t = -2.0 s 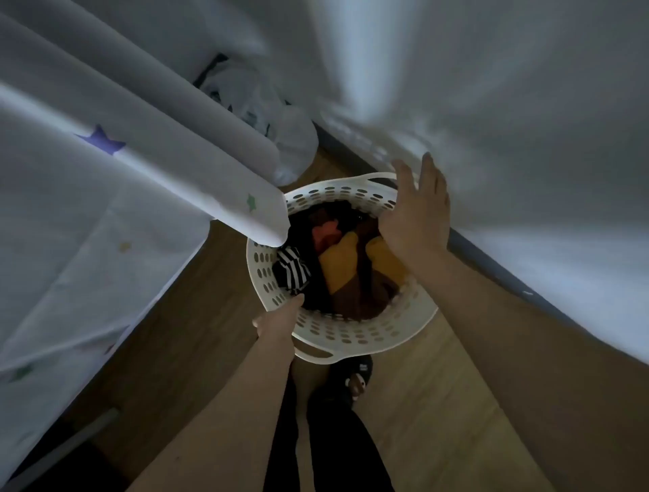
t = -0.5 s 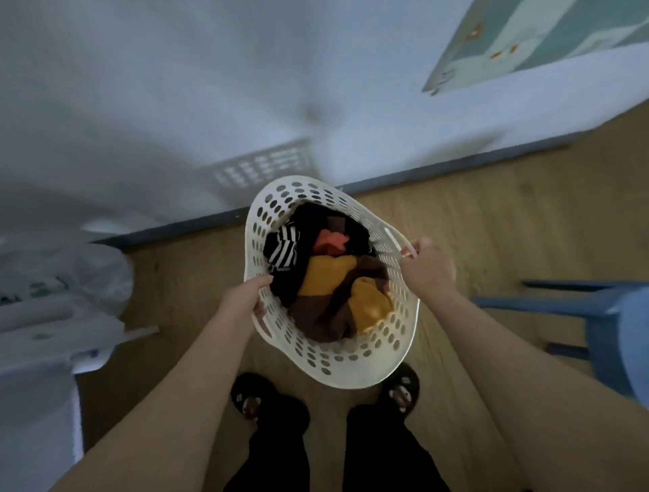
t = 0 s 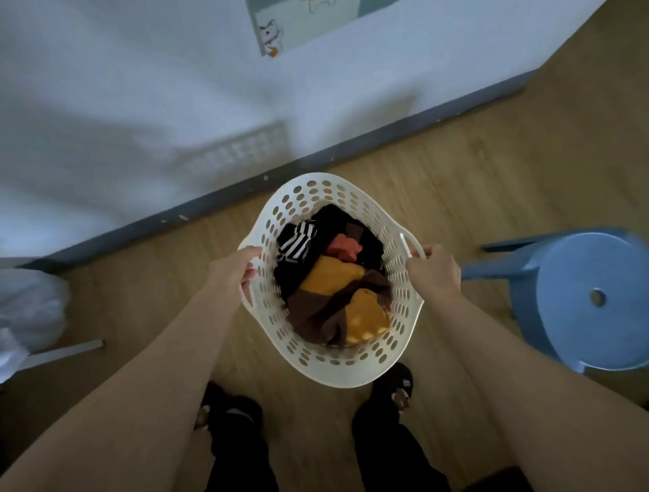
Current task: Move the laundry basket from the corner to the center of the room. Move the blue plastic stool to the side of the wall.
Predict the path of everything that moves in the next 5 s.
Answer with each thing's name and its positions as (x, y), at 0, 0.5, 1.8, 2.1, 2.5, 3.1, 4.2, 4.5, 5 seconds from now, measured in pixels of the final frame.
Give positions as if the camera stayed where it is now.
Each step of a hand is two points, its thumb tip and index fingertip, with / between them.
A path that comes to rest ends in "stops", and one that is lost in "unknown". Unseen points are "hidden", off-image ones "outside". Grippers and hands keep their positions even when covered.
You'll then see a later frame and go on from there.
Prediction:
white laundry basket with clothes: (332, 279) (351, 280) (349, 269) stops
blue plastic stool: (588, 298) (588, 298) (548, 300) (542, 303) (571, 241) (539, 127) (512, 90) (516, 99) (516, 99)
left hand: (264, 249)/(256, 257) (309, 252)/(298, 258) (579, 267)/(533, 278) (571, 266)/(543, 279) (612, 198)/(580, 211) (566, 55)/(525, 75) (519, 48)/(473, 54) (545, 46)/(500, 43) (543, 140)/(488, 128)
right hand: (413, 257)/(415, 252) (433, 277)/(429, 271) outside (639, 271)/(625, 273) outside (639, 55)/(633, 64) (593, 37)/(601, 19) (609, 26)/(609, 8) (599, 141)/(590, 120)

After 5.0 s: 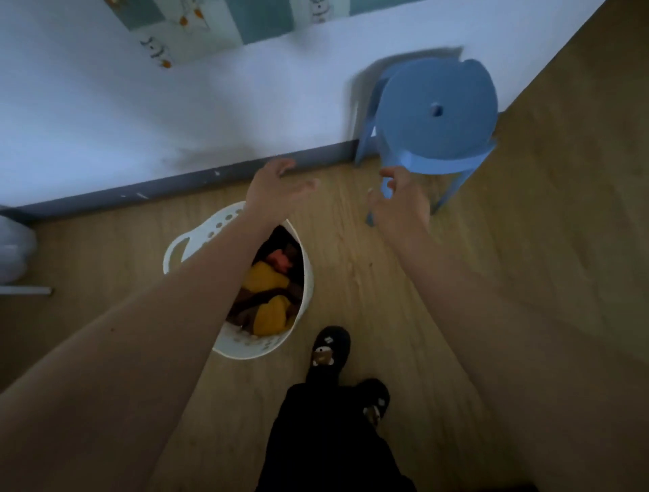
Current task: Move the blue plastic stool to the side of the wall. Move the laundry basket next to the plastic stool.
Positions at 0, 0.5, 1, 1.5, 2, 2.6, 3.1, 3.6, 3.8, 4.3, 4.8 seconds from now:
white laundry basket with clothes: (246, 281) (246, 281) (250, 277) (258, 280) (366, 292) (631, 315) outside outside outside outside outside
left hand: (320, 178)/(295, 160) (187, 245)/(173, 234) (181, 252)/(170, 251) (201, 243)/(194, 249) (339, 230)/(310, 224) outside outside outside outside outside outside
right hand: (373, 188)/(381, 167) (278, 269)/(289, 252) (278, 285)/(293, 273) (302, 293)/(303, 277) (472, 348)/(467, 321) outside outside outside outside outside outside

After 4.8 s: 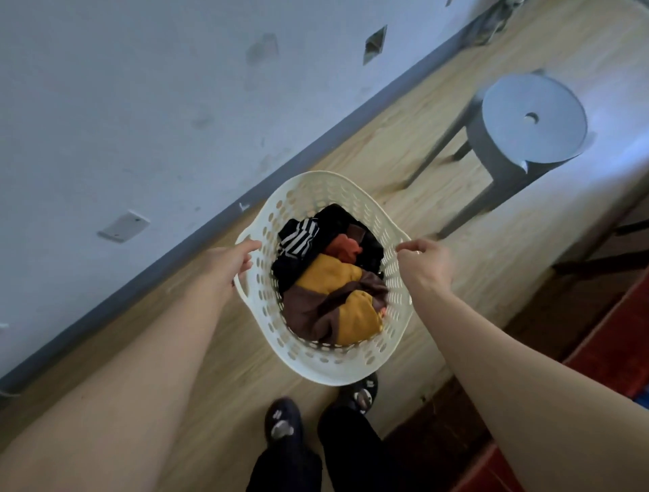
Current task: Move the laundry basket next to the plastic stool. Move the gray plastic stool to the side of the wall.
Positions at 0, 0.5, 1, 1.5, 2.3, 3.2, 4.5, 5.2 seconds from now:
white laundry basket with clothes: (327, 277) (345, 222) (349, 224) (346, 219) stops
gray plastic stool: (527, 126) (527, 126) (527, 126) (527, 126) (516, 122) (510, 47) (473, 30) (481, 30)
left hand: (264, 239)/(256, 248) (304, 185)/(296, 195) (313, 177)/(296, 174) (462, 80)/(440, 76) (504, 100)/(486, 114) (494, 17)/(480, 39) (462, 2)/(454, 16) outside
right hand: (406, 256)/(393, 247) (404, 207)/(395, 199) (406, 199)/(404, 197) (514, 105)/(507, 101) (567, 103)/(569, 103) outside/(553, 9) outside outside

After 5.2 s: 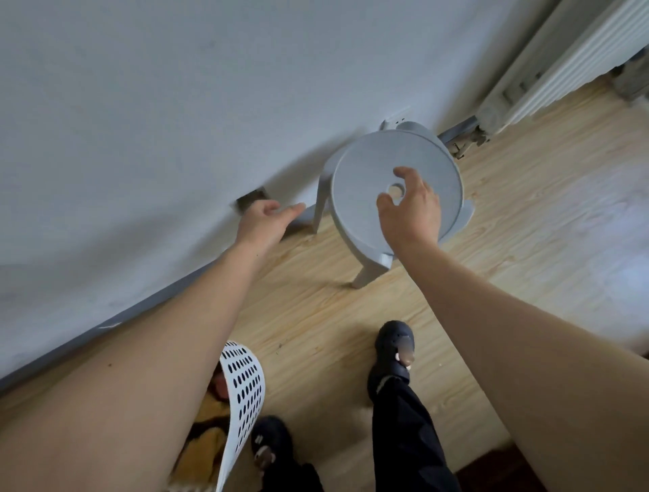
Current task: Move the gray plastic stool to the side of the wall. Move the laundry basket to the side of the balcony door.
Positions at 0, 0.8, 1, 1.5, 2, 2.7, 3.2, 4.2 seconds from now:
white laundry basket with clothes: (188, 426) (188, 426) (188, 426) (188, 426) (179, 423) (218, 480) (489, 491) outside
left hand: (303, 199)/(280, 203) (97, 437)/(99, 403) outside/(46, 456) (30, 471)/(22, 444) (73, 432)/(76, 434) (77, 457)/(79, 475) (452, 404)/(484, 472) outside
right hand: (386, 192)/(397, 167) (189, 460)/(205, 421) outside/(169, 478) outside/(188, 485) outside/(222, 466) outside outside outside

